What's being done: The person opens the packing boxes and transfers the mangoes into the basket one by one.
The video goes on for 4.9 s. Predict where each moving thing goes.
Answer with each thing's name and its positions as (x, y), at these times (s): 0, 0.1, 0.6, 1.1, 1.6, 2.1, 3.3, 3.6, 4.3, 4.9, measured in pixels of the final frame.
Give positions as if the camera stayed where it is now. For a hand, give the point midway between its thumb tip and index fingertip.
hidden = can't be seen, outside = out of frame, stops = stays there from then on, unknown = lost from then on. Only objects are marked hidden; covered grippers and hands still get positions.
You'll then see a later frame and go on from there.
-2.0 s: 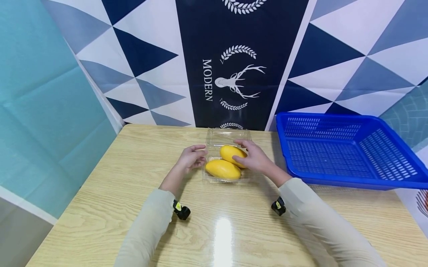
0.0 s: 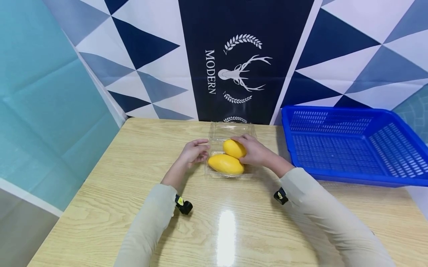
yellow mango: (235, 149) (235, 149) (236, 149) (237, 148) (237, 145) (238, 144) (238, 143) (239, 142) (241, 141) (244, 139)
right hand: (242, 149) (243, 149) (245, 148) (245, 147) (245, 143) (245, 142) (246, 139) (248, 138) (249, 136) (254, 133)

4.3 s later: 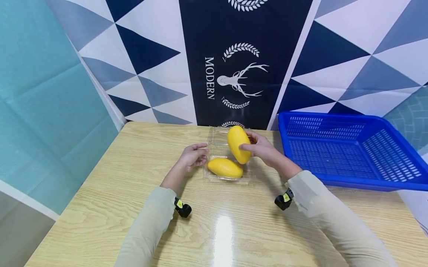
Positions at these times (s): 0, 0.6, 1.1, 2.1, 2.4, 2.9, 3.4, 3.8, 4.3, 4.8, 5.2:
yellow mango: (239, 145) (242, 143) (246, 141) (252, 139) (255, 138) (258, 137) (263, 136) (268, 135) (272, 133) (276, 132) (279, 131)
right hand: (247, 140) (252, 137) (255, 136) (262, 133) (264, 131) (269, 131) (273, 130) (279, 129) (282, 127) (286, 125) (290, 124)

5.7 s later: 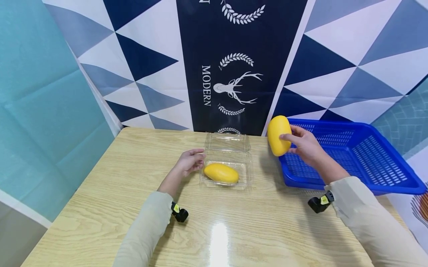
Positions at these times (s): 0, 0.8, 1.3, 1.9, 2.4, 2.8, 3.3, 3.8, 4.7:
yellow mango: (280, 136) (287, 136) (290, 138) (294, 140) (295, 143) (296, 146) (295, 150) (296, 153) (295, 158)
right hand: (290, 129) (298, 131) (301, 132) (305, 134) (305, 137) (305, 140) (305, 144) (304, 147) (302, 154)

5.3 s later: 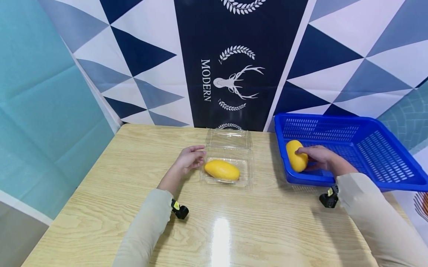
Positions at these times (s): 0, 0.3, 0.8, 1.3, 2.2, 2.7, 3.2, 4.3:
right hand: (306, 152) (309, 153) (312, 151) (313, 151) (315, 137) (314, 133) (308, 131) (296, 132)

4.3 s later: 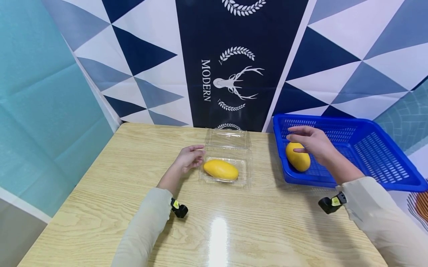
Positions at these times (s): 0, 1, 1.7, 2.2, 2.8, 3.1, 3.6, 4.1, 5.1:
right hand: (294, 133) (284, 135) (273, 136) (267, 139) (260, 143) (256, 144) (251, 146) (245, 149) (237, 153)

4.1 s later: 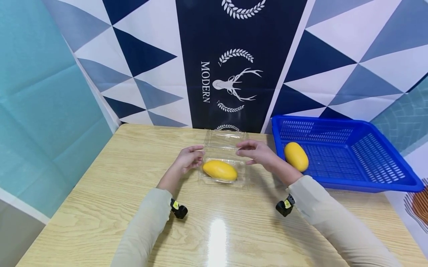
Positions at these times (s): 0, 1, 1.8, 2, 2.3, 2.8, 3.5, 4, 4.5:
right hand: (244, 149) (236, 154) (230, 157) (229, 158) (227, 160) (224, 164) (223, 167) stops

